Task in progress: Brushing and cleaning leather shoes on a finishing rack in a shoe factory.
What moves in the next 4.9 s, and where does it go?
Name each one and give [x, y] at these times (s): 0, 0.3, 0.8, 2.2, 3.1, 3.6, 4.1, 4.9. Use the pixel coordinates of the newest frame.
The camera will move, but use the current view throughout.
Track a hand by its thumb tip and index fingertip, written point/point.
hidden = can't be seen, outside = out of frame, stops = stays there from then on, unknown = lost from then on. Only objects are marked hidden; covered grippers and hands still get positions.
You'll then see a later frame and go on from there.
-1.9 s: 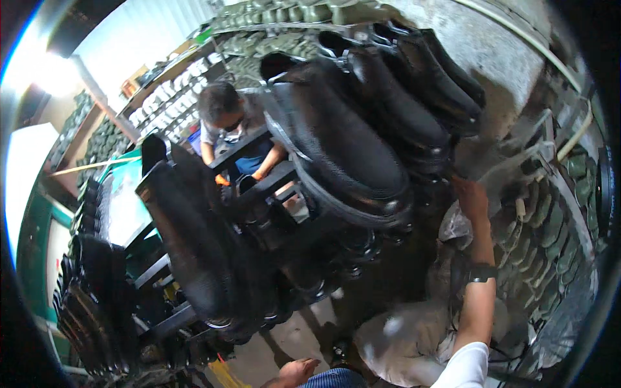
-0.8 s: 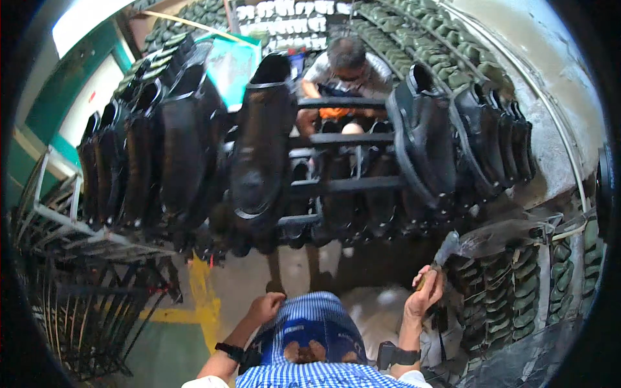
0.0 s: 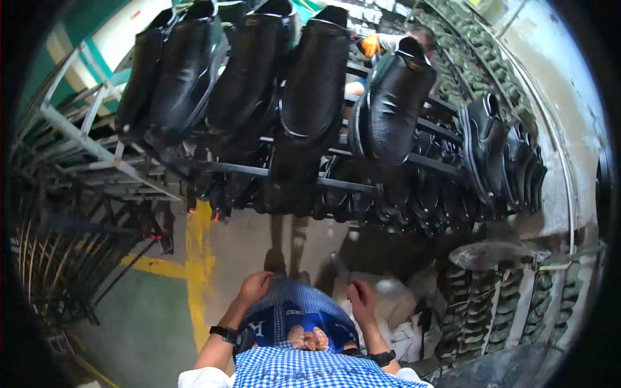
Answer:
wooden-handled shoe brush: [343, 270] [343, 274] [317, 287] hidden [211, 247] [133, 243] [92, 239] [90, 273]
black leather slip-on shoe: hidden [204, 177] [204, 177] [208, 164] [153, 222] [116, 266] [106, 273] [93, 276]
left hand: [269, 279]/[272, 275] [275, 300]/[276, 294] [272, 318]/[274, 313] [196, 162]/[203, 169] [148, 256]/[163, 250] [123, 312]/[136, 303] [119, 314]/[127, 307] [110, 321]/[118, 312]
right hand: [350, 288]/[351, 281] [352, 292]/[352, 285] [324, 302]/[327, 293] [251, 175]/[265, 168] [215, 244]/[215, 236] [132, 271]/[133, 263] [103, 273]/[107, 274] [99, 277]/[96, 268]

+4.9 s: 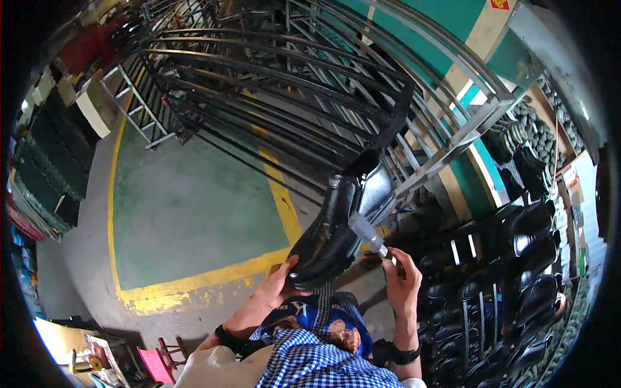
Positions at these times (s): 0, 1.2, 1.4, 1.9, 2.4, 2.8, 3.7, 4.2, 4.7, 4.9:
wooden-handled shoe brush: [371, 238] [378, 237] [416, 245] [392, 249] [396, 262] [393, 264] [387, 258] [392, 264] [409, 273] [407, 270]
black leather slip-on shoe: [342, 221] [336, 230] [347, 225] [350, 223] [352, 218] [348, 222] [320, 234] [333, 254] [333, 281] [337, 291]
left hand: [294, 258]/[303, 256] [300, 259]/[302, 256] [309, 259]/[314, 254] [323, 275]/[324, 271] [327, 238]/[327, 225] [329, 241]/[328, 234] [329, 243]/[319, 246] [257, 209]/[264, 214] [294, 291]/[311, 290] [309, 299]/[314, 308]
right hand: [385, 262]/[390, 254] [389, 263]/[391, 256] [395, 259]/[388, 251] [354, 265]/[360, 249] [344, 276]/[364, 252] [341, 278]/[361, 254] [340, 284]/[350, 259] [353, 293]/[355, 269] [380, 314]/[381, 281] [388, 307]/[387, 282]

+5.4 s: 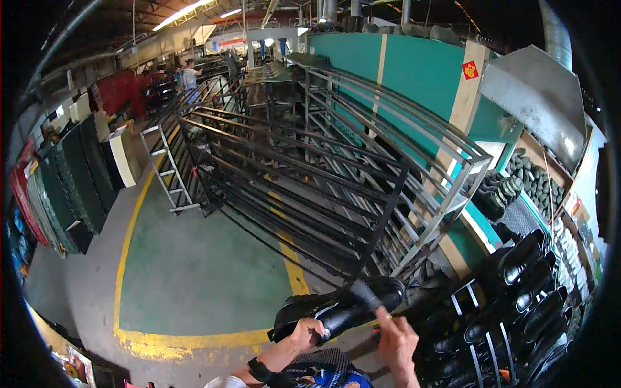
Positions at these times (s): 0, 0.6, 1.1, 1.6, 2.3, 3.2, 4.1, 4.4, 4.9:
wooden-handled shoe brush: [371, 299] [354, 296] [386, 284] [376, 284] [360, 287] [369, 286] [350, 299] [378, 285] [348, 298]
black leather slip-on shoe: [335, 310] [339, 297] [344, 295] [337, 294] [325, 299] [337, 293] [323, 299] [328, 295] [337, 289]
left hand: [322, 329]/[320, 332] [333, 325]/[329, 330] [337, 327]/[332, 334] [341, 335]/[339, 334] [335, 342]/[338, 342] [328, 325]/[322, 335] [332, 343]/[331, 344] [324, 331]/[322, 334] [326, 318]/[314, 324]
right hand: [385, 332]/[376, 317] [374, 324]/[371, 310] [397, 320]/[395, 301] [391, 318]/[388, 300] [381, 318]/[374, 303] [386, 319]/[382, 301] [374, 321]/[369, 307] [397, 314]/[392, 299] [370, 322]/[365, 306]

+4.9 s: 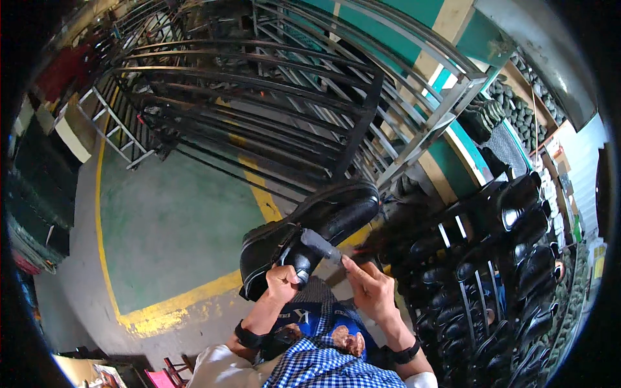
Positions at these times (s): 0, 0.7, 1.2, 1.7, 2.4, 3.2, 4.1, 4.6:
wooden-handled shoe brush: [324, 248] [366, 215] [363, 260] [428, 263] [430, 328] [419, 323] hidden hidden
black leather slip-on shoe: [309, 236] [325, 229] [344, 234] [378, 258] [433, 264] [437, 246] hidden hidden
left hand: [302, 274]/[288, 285] [319, 268]/[318, 276] [342, 279]/[345, 281] [356, 282]/[353, 286] [428, 270]/[427, 257] [453, 226]/[463, 218] [476, 251]/[485, 242] [455, 235]/[462, 227]
right hand: [355, 276]/[347, 260] [377, 252]/[377, 231] [390, 285]/[390, 263] [427, 297]/[434, 281] [424, 348]/[430, 340] [411, 341]/[415, 336] [452, 280]/[453, 286] [445, 272]/[446, 283]

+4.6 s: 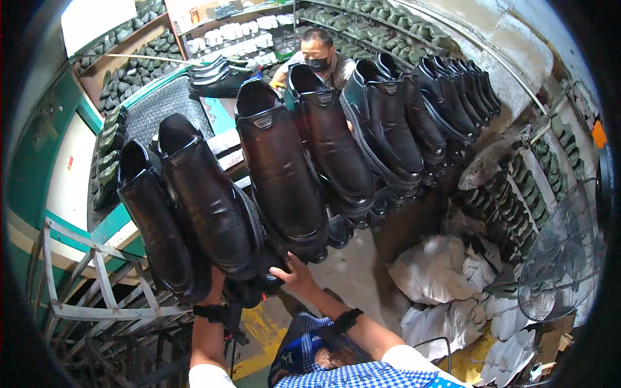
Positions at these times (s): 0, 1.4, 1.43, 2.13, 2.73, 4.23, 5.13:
wooden-handled shoe brush: hidden [401, 218] [401, 217] [391, 180] [352, 150] [448, 170] [444, 177]
left hand: [223, 270]/[213, 255] [261, 142]/[240, 98] [263, 143]/[241, 98] [251, 146]/[252, 132] [233, 112]/[252, 98] [231, 154]/[228, 142] [341, 192]/[338, 172]
right hand: [272, 271]/[288, 252] [422, 232]/[413, 221] [422, 232]/[414, 219] [410, 200]/[403, 191] [372, 174]/[368, 165] [455, 193]/[447, 187] [452, 196]/[447, 193]

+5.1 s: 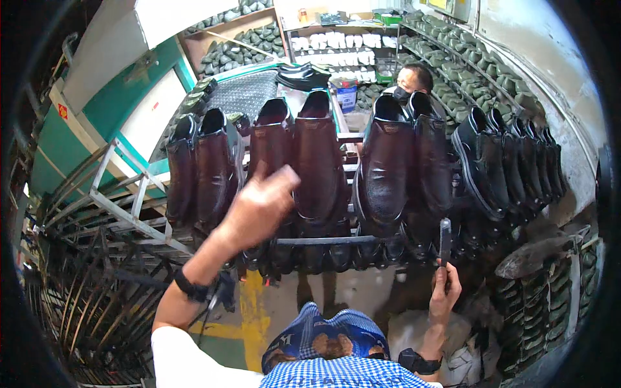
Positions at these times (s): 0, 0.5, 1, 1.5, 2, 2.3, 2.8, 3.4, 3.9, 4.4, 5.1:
wooden-handled shoe brush: [444, 244] [447, 252] [449, 267] [452, 268] [438, 264] [430, 262] [423, 259] [448, 231] [413, 127] [389, 128] [421, 215]
left hand: [291, 205]/[297, 189] [327, 156]/[332, 153] [381, 152]/[383, 136] [384, 160]/[387, 148] [402, 164]/[396, 156] [407, 161]/[390, 162] [383, 141]/[377, 159] [355, 139]/[359, 152] [397, 220]/[389, 174] [400, 217]/[382, 174] [409, 168]/[412, 157]
right hand: [442, 269]/[440, 263] [442, 277]/[442, 269] [441, 290]/[441, 284] [442, 292]/[442, 285] [429, 289]/[431, 283] [424, 288]/[425, 281] [417, 285]/[416, 279] [430, 258]/[429, 248] [417, 166]/[424, 157] [409, 146]/[414, 148] [436, 223]/[441, 201]

